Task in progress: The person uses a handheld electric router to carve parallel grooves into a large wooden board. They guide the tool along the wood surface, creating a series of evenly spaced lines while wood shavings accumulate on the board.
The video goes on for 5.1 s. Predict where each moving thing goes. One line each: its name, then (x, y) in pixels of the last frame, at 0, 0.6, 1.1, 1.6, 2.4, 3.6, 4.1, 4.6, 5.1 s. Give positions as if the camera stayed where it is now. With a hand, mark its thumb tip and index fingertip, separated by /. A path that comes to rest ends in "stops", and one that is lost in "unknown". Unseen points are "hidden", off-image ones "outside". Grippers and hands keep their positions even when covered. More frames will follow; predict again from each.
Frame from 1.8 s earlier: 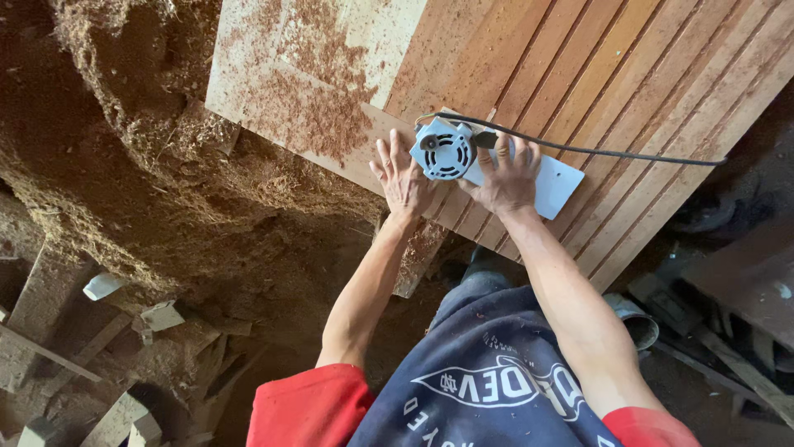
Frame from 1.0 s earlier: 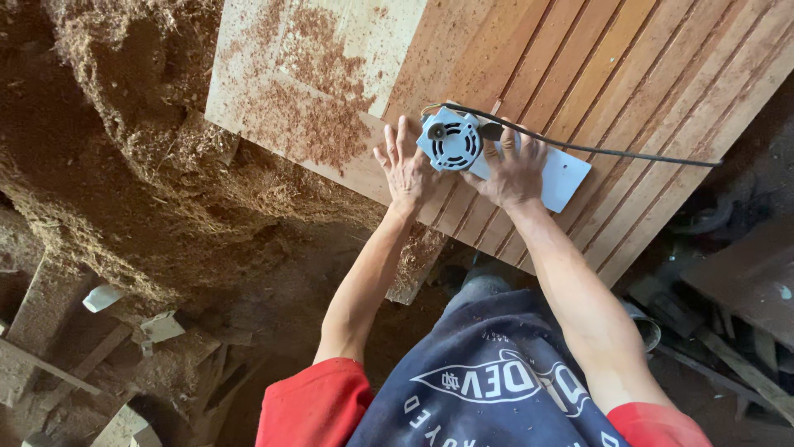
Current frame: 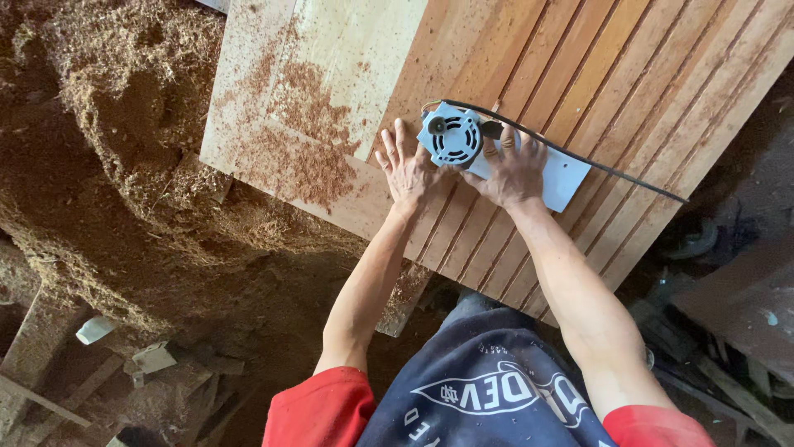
electric router with white guide plate: (455, 142) (464, 118) (469, 108) (474, 96) (483, 73) (513, 19) outside outside outside
left hand: (454, 167)/(427, 129) (465, 146)/(434, 107) (472, 136)/(439, 96) (477, 128)/(443, 85) (487, 106)/(453, 63) (514, 64)/(472, 16) (521, 45)/outside (528, 30)/outside (536, 18)/outside
right hand: (463, 174)/(480, 123) (472, 151)/(492, 98) (473, 141)/(498, 89) (480, 131)/(503, 77) (492, 112)/(517, 52) (513, 73)/outside (525, 56)/outside (535, 39)/outside (539, 32)/outside

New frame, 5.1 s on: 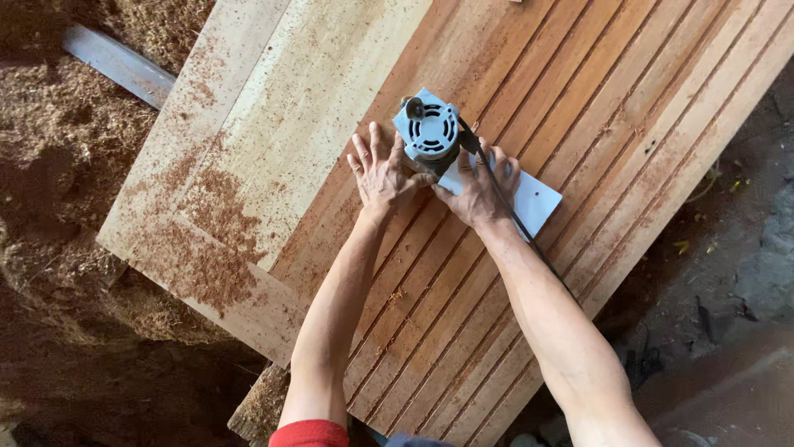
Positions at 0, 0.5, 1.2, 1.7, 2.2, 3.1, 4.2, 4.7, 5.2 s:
electric router with white guide plate: (435, 137) (442, 126) (453, 114) (459, 101) (464, 93) (476, 65) (492, 39) (499, 28) (509, 10)
left hand: (434, 182)/(398, 132) (440, 173)/(400, 123) (449, 160)/(399, 106) (452, 149)/(403, 96) (460, 141)/(407, 86) (469, 123)/(422, 68) (484, 103)/(436, 43) (492, 92)/(444, 33) (502, 77)/(451, 18)
right hand: (436, 193)/(458, 143) (444, 184)/(464, 134) (449, 172)/(470, 119) (454, 159)/(477, 112) (460, 152)/(485, 97) (476, 130)/(502, 72) (488, 106)/(521, 46) (493, 91)/(527, 46) (501, 78)/(536, 22)

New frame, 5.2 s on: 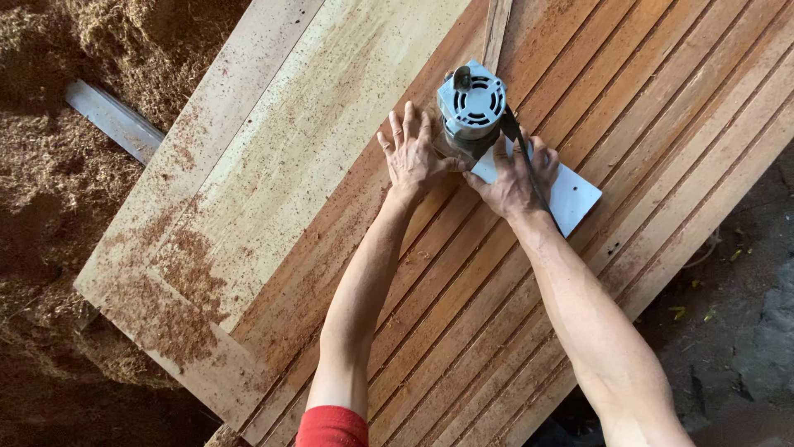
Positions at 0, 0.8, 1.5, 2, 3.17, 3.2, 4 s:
electric router with white guide plate: (475, 112) (491, 90) (492, 105) (486, 96) (500, 83) (500, 82) (511, 62)
long thin wooden strip: (496, 34) (496, 34) outside outside stops
left hand: (468, 170)/(422, 110) (465, 138)/(442, 85) (435, 6)/outside (455, 134)/(449, 116) (465, 117)/(455, 108) (465, 117)/(456, 108) (477, 101)/(467, 93)
right hand: (464, 174)/(499, 126) (482, 162)/(518, 105) (483, 155)/(514, 106) (483, 157)/(512, 105) (490, 150)/(516, 100) (490, 149)/(516, 99) (502, 134)/(530, 81)

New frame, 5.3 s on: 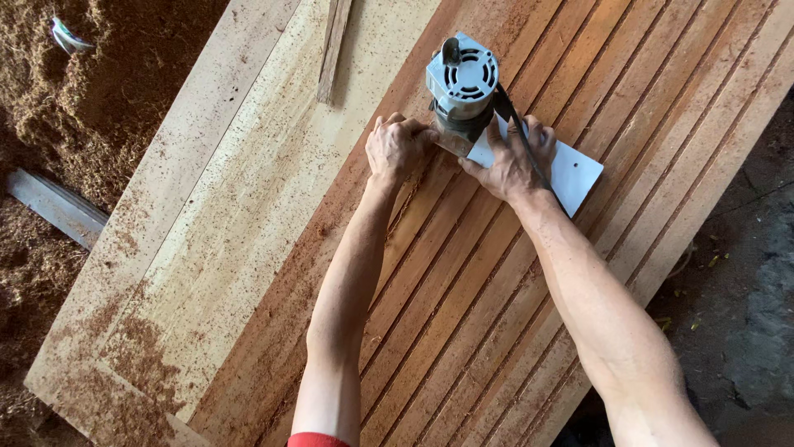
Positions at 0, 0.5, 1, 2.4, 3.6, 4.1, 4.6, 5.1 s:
electric router with white guide plate: (465, 93) (475, 74) (484, 53) (503, 16) outside outside outside outside
left hand: (437, 135)/(427, 129) (447, 121)/(435, 114) (456, 105)/(440, 99) (471, 67)/(460, 60) (505, 21)/(488, 14) (513, 4)/outside outside outside
right hand: (466, 167)/(491, 118) (473, 148)/(495, 98) (483, 135)/(509, 85) (510, 91)/(542, 41) (538, 50)/outside (548, 30)/outside (558, 18)/outside outside

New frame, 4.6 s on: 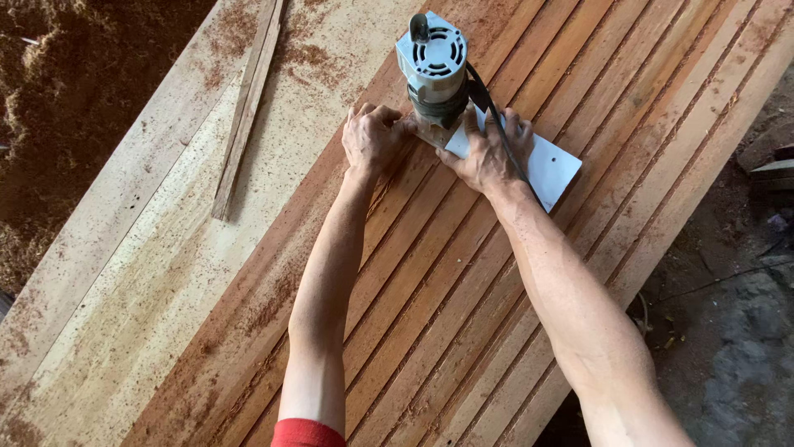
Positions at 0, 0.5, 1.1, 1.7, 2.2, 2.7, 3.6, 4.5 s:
electric router with white guide plate: (437, 75) (468, 26) (462, 31) (479, 30) (487, 28) (491, 14) (440, 91) (424, 94)
clump of wood shavings: hidden hidden hidden hidden (437, 140) (343, 206) (123, 360) (123, 360)
left hand: (411, 126)/(398, 116) (435, 82)/(426, 78) (430, 68)/(424, 69) (428, 68)/(428, 76) (462, 109)/(431, 104) (263, 153)/(265, 167) (401, 143)/(390, 138) (405, 129)/(401, 127)
right hand: (444, 156)/(464, 102) (464, 106)/(491, 54) (466, 100)/(503, 18) (476, 91)/(504, 46) (483, 97)/(503, 54) (487, 93)/(508, 50) (447, 149)/(467, 98) (455, 130)/(475, 85)

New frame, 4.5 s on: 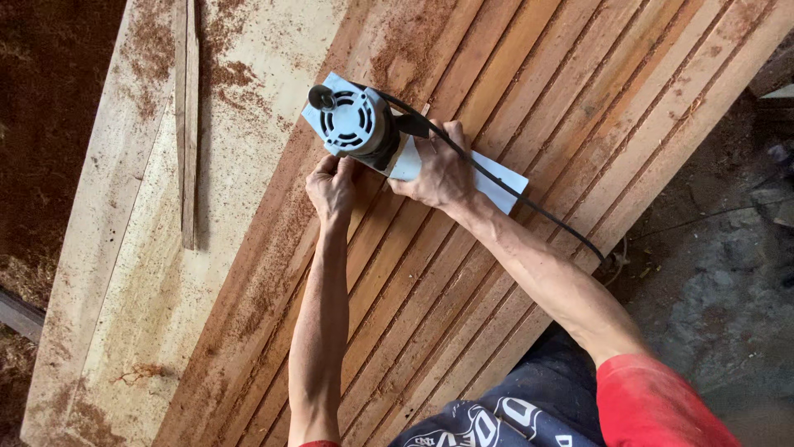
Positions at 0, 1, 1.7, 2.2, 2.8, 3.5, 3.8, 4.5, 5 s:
electric router with white guide plate: (359, 127) (377, 125) (381, 120) (380, 109) (388, 87) (405, 58) (409, 47) (427, 15) (437, 2)
left hand: (347, 156)/(345, 149) (346, 148)/(345, 142) (353, 145)/(349, 138) (361, 142)/(351, 133) (371, 126)/(362, 115) (381, 102)/(377, 96) (385, 95)/(380, 87) (400, 65)/(395, 58) (408, 48)/(398, 45)
right hand: (390, 171)/(403, 130) (382, 173)/(397, 141) (386, 179)/(410, 130) (389, 170)/(404, 119) (397, 155)/(417, 101) (410, 132)/(429, 79) (414, 124)/(434, 74) (430, 96)/(450, 39) (440, 84)/(465, 27)

